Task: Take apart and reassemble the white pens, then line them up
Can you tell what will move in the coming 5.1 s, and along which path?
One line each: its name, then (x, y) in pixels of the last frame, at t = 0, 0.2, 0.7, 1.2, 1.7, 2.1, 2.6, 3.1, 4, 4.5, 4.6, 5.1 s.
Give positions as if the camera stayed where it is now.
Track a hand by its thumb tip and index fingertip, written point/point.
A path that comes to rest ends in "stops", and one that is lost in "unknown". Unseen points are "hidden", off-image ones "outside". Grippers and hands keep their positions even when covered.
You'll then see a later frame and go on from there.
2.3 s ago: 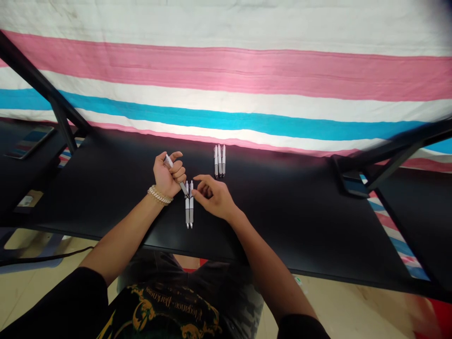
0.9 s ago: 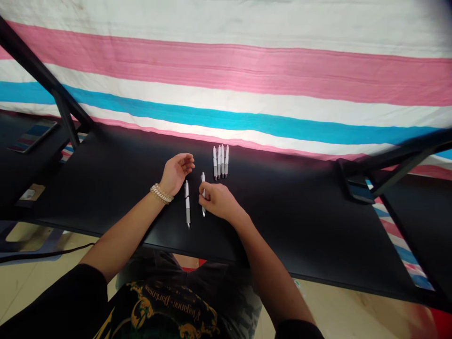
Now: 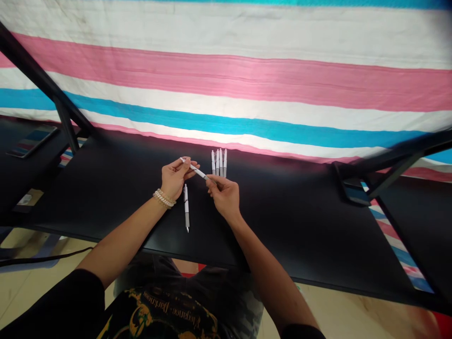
white pen with gray grip: (198, 172) (197, 170) (196, 171) (198, 172) (188, 164) (193, 169) (200, 173) (199, 173) (199, 174) (179, 180) stops
left hand: (190, 159)/(191, 159) (187, 157)/(188, 158) (186, 157)/(187, 157) (188, 157)/(189, 157) (179, 155)/(181, 157) (183, 156)/(184, 158) (190, 159)/(190, 161) (187, 159)/(188, 160) (189, 158)/(189, 159) (173, 153)/(178, 161) (172, 152)/(178, 160) (169, 153)/(179, 159)
right hand: (206, 179)/(205, 178) (207, 179)/(205, 174) (207, 180)/(205, 177) (205, 182)/(207, 169) (213, 178)/(207, 173) (212, 181)/(206, 169) (209, 181)/(205, 180) (208, 180)/(212, 171) (209, 180)/(210, 174) (204, 183)/(206, 176) stops

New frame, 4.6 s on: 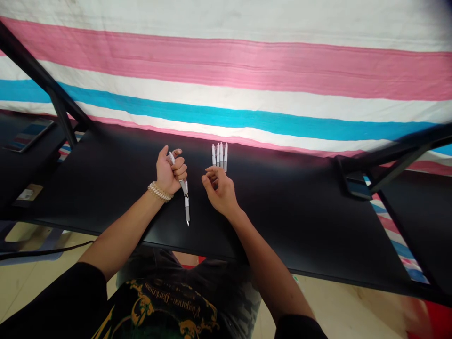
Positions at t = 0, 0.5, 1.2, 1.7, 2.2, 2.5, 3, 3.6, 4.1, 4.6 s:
white pen with gray grip: (178, 173) (178, 175) (199, 165) (211, 160) stops
white pen with gray grip: (187, 204) (187, 204) (187, 204) (187, 204) (194, 187) (198, 173) (198, 166) stops
left hand: (172, 146)/(178, 154) (169, 147)/(179, 153) (175, 147)/(184, 146) (176, 148)/(180, 151) (187, 155)/(180, 152) (186, 150)/(190, 149) (187, 151)/(188, 152) stops
right hand: (205, 177)/(206, 171) (204, 178)/(205, 172) (202, 181)/(198, 179) (207, 177)/(206, 177) (197, 200)/(196, 199) (201, 185)/(204, 183) (208, 174)/(204, 174) (213, 177)/(204, 168) (208, 173)/(202, 169) (207, 176)/(204, 166)

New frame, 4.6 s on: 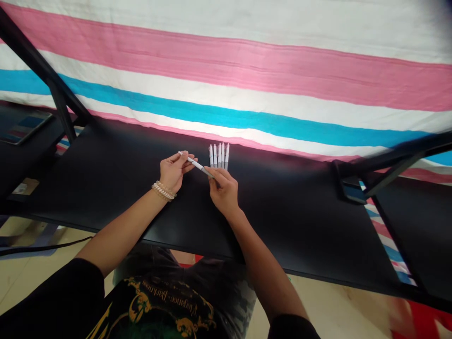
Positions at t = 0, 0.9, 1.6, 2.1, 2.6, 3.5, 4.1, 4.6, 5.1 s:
left hand: (189, 151)/(189, 154) (205, 162)/(204, 157) (202, 161)/(200, 160) (204, 164)/(202, 162) (206, 166)/(205, 163) (205, 164)/(204, 163) (205, 165)/(204, 163) (206, 162)/(207, 160) (195, 153)/(193, 154)
right hand: (209, 175)/(206, 165) (212, 173)/(210, 167) (212, 173)/(208, 170) (212, 173)/(209, 180) (210, 169)/(207, 181) (210, 172)/(207, 174) (213, 166)/(213, 185) (213, 167)/(206, 177) (210, 171)/(210, 165)

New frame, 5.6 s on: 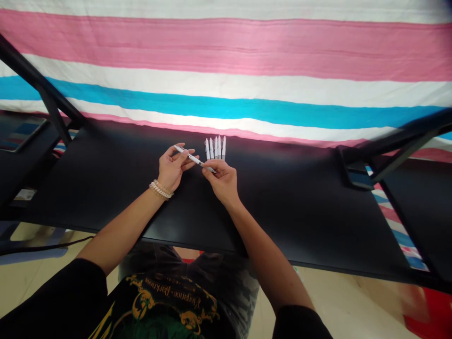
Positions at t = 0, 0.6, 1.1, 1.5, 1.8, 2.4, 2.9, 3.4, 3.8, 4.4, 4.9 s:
white pen with gray grip: (195, 159) (195, 160) (194, 159) (190, 155) (189, 154) (193, 158) (195, 160) (195, 160) (195, 160) (190, 160) (178, 170)
left hand: (190, 150)/(185, 145) (189, 149)/(185, 144) (189, 150)/(185, 147) (183, 147)/(180, 145) (181, 146)/(179, 146) (187, 150)/(184, 148) (190, 151)/(186, 150) (189, 151)/(185, 149) (189, 151)/(185, 149) (187, 148)/(184, 146) (168, 143)/(177, 152)
right hand: (203, 167)/(203, 161) (203, 167)/(203, 162) (203, 167)/(201, 168) (212, 166)/(203, 162) (215, 164)/(206, 160) (209, 168)/(202, 161) (208, 167)/(212, 156) (208, 167)/(212, 159) (209, 165)/(212, 160) (201, 170)/(204, 162) (208, 166)/(209, 162)

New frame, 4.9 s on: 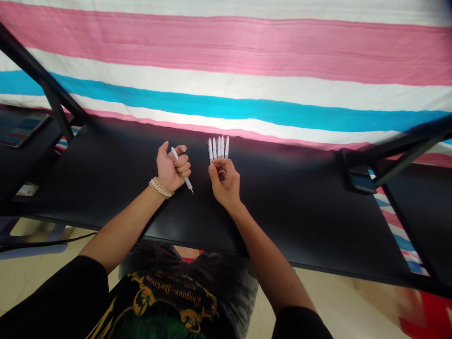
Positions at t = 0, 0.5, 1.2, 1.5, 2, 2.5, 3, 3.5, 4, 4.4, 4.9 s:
white pen with gray grip: (227, 151) (227, 151) (227, 151) (227, 151) (228, 149) (224, 150) (203, 186) (202, 190) stops
white pen with gray grip: (222, 151) (222, 151) (222, 151) (222, 151) (224, 149) (219, 149) (199, 185) (194, 193) stops
white pen with gray grip: (219, 151) (219, 151) (219, 151) (219, 151) (220, 146) (216, 147) (196, 182) (191, 195) stops
white pen with gray grip: (215, 152) (215, 152) (215, 152) (215, 152) (215, 153) (212, 152) (190, 188) (186, 196) stops
white pen with gray grip: (210, 153) (210, 153) (210, 153) (210, 153) (212, 154) (209, 152) (187, 188) (183, 196) stops
white pen with gray grip: (182, 169) (181, 170) (199, 157) (205, 155) (208, 155) (206, 154) (184, 191) (180, 199) stops
left hand: (172, 142)/(182, 152) (171, 142)/(183, 148) (183, 141)/(197, 146) (194, 151)/(199, 150) (203, 159)/(207, 154) (197, 154)/(202, 152) (189, 147)/(198, 152) (187, 145)/(197, 154) (177, 141)/(193, 152) stops
right hand: (212, 166)/(213, 162) (210, 167)/(210, 166) (199, 176)/(194, 171) (202, 171)/(201, 168) (205, 166)/(213, 146) (204, 168)/(204, 152) (180, 209)/(181, 187) (203, 206)/(204, 194) (204, 206)/(200, 198) stops

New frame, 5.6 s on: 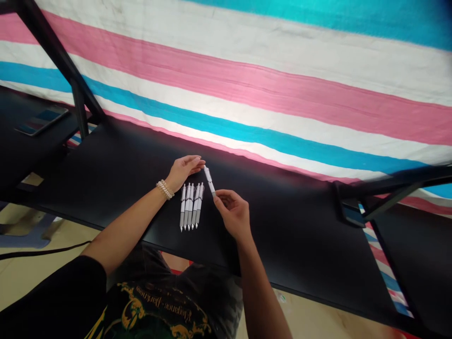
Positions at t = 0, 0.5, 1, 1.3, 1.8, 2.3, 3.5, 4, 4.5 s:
white pen with gray grip: (210, 184) (207, 171) (205, 169) (204, 168) (203, 168) (198, 163) (207, 174) (203, 170) (204, 171)
left hand: (200, 158)/(202, 158) (196, 155)/(200, 155) (192, 152)/(194, 155) (192, 153)/(194, 155) (193, 153)/(195, 156) (185, 150)/(187, 153) (196, 156)/(197, 160) (193, 153)/(195, 157) (192, 153)/(194, 156)
right hand: (215, 196)/(216, 193) (216, 175)/(210, 179) (212, 176)/(214, 168) (216, 176)/(215, 169) (215, 176)/(216, 169) (221, 177)/(214, 172) (215, 180)/(213, 178) (215, 179)/(217, 173) (212, 181)/(211, 179)

